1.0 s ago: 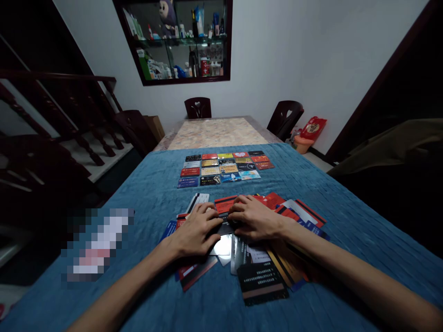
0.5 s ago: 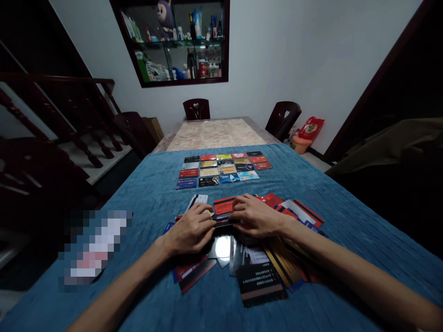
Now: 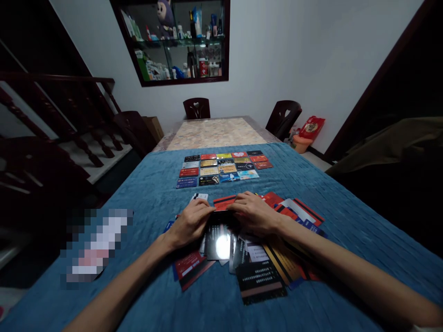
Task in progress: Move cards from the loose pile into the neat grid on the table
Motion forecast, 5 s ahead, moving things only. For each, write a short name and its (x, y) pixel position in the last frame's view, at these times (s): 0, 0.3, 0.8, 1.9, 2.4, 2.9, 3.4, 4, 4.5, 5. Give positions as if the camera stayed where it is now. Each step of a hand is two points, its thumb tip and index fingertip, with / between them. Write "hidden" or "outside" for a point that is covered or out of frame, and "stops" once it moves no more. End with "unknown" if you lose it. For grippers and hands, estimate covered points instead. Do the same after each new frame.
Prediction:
black card with white lettering: (221, 218) (221, 215) (221, 211) (221, 202) (217, 195) (207, 177) (195, 159) (190, 153) stops
left hand: (209, 216)/(221, 212) (208, 215)/(221, 206) (208, 212)/(219, 208) (208, 205)/(215, 197) (206, 205)/(212, 188) (197, 188)/(203, 173) (187, 168)/(193, 160) (184, 162)/(187, 157) (184, 162)/(187, 160) (185, 163)/(188, 162)
right hand: (235, 214)/(227, 213) (236, 213)/(225, 209) (233, 212)/(222, 203) (233, 203)/(226, 195) (227, 201)/(223, 191) (215, 188)/(212, 174) (205, 168)/(202, 158) (198, 160)/(196, 153) (197, 161)/(197, 157) (199, 161)/(198, 158)

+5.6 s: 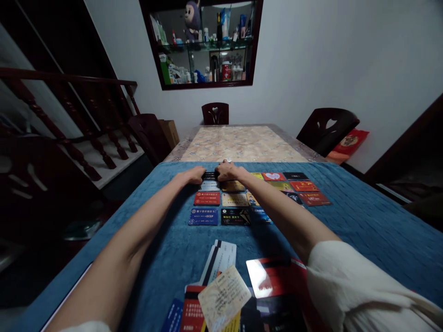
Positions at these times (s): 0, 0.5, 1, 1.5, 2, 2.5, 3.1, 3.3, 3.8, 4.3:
silver-white card with black stripe: (220, 257) (220, 257) (220, 257) (220, 257) (220, 257) (220, 257) (220, 257) (220, 257) (221, 254) (221, 245)
left hand: (199, 182)/(205, 177) (200, 182)/(204, 179) (201, 182)/(205, 180) (203, 182)/(206, 180) (205, 181)/(209, 176) (208, 194)/(214, 188) (212, 236)/(221, 230) (213, 246)/(221, 240) (216, 251)/(216, 252) (217, 245)/(216, 241)

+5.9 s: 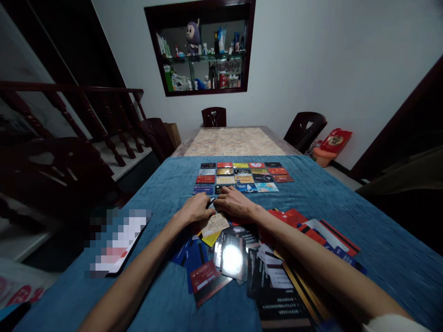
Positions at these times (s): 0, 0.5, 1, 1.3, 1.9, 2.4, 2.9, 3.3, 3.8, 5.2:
silver-white card with black stripe: (213, 204) (213, 204) (213, 205) (216, 206) (216, 202) stops
left hand: (214, 211)/(209, 209) (213, 212)/(211, 209) (212, 212)/(213, 208) (209, 208)/(212, 211) (204, 206)/(212, 206) (209, 204)/(214, 205) (210, 203)/(216, 205) (211, 205)/(216, 207) (211, 205)/(215, 210) (207, 201)/(213, 198)
right hand: (216, 209)/(218, 208) (217, 212)/(215, 206) (219, 205)/(220, 206) (222, 200)/(223, 202) (225, 198)/(223, 200) (230, 203)/(225, 197) (229, 195)/(228, 196) (228, 195)/(227, 195) (227, 195)/(228, 196) (229, 201)/(221, 193)

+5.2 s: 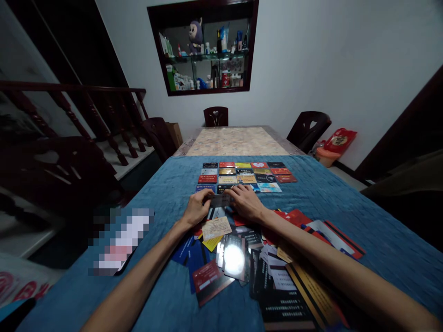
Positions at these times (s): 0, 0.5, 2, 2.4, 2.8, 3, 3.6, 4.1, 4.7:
silver-white card with black stripe: (220, 200) (219, 198) (213, 167) (211, 166) stops
left hand: (209, 201)/(215, 197) (207, 198)/(213, 193) (205, 174)/(212, 165) (204, 172)/(207, 165) (203, 173)/(207, 168) (202, 173)/(207, 170) stops
right hand: (231, 201)/(223, 193) (227, 204)/(222, 190) (219, 176)/(218, 166) (216, 172)/(216, 165) (215, 173)/(215, 169) (215, 174)/(216, 171) stops

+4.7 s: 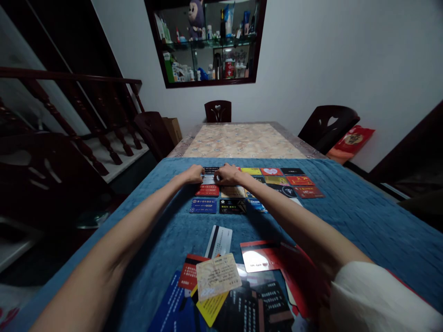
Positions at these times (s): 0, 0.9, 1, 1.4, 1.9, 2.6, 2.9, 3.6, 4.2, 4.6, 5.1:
red card with magnetic stripe: (260, 256) (260, 256) (260, 256) (260, 256) (260, 256) (260, 256) (260, 256) (260, 256) (261, 254) (257, 254) (251, 250)
left hand: (200, 181)/(204, 178) (199, 183)/(205, 181) (199, 183)/(205, 182) (200, 182)/(204, 181) (199, 183)/(205, 181) (202, 184)/(204, 180) (206, 182)/(206, 177) (228, 203)/(229, 197) (255, 267)/(252, 252) (256, 261)/(250, 259) (238, 259)/(240, 258)
right hand: (217, 183)/(216, 181) (217, 183)/(216, 179) (217, 183)/(216, 179) (216, 182)/(217, 180) (217, 183)/(216, 180) (217, 183)/(218, 179) (219, 187)/(218, 181) (246, 224)/(242, 215) (266, 264)/(256, 245) (260, 259)/(255, 248) (252, 247)/(256, 247)

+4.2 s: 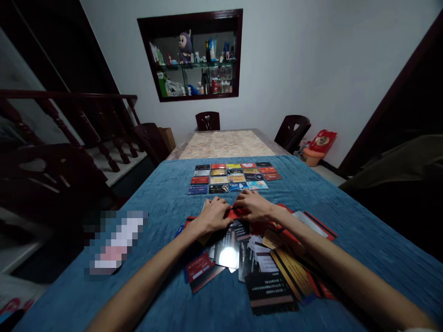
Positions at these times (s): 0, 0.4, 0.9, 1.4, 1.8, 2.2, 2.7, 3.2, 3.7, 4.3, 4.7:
red card with magnetic stripe: (236, 212) (234, 212) (229, 208) (227, 207) (228, 206) (231, 207) (232, 204) (230, 198) (228, 198) (229, 203) (229, 204)
left hand: (232, 219)/(231, 213) (232, 214)/(229, 216) (220, 212)/(222, 213) (120, 251)/(116, 261) (161, 218)/(164, 217) (221, 203)/(224, 200) (224, 205)/(228, 208) (221, 202)/(224, 200) (221, 205)/(225, 202) (220, 202)/(226, 196) (221, 202)/(226, 200)
right hand: (240, 218)/(234, 210) (235, 215)/(234, 211) (230, 208)/(233, 210) (230, 205)/(233, 208) (230, 202)/(231, 205) (230, 202)/(230, 202) (233, 202)/(232, 201) (235, 203)/(234, 200) (234, 197)/(232, 197) (233, 201)/(230, 200) (233, 201)/(229, 201)

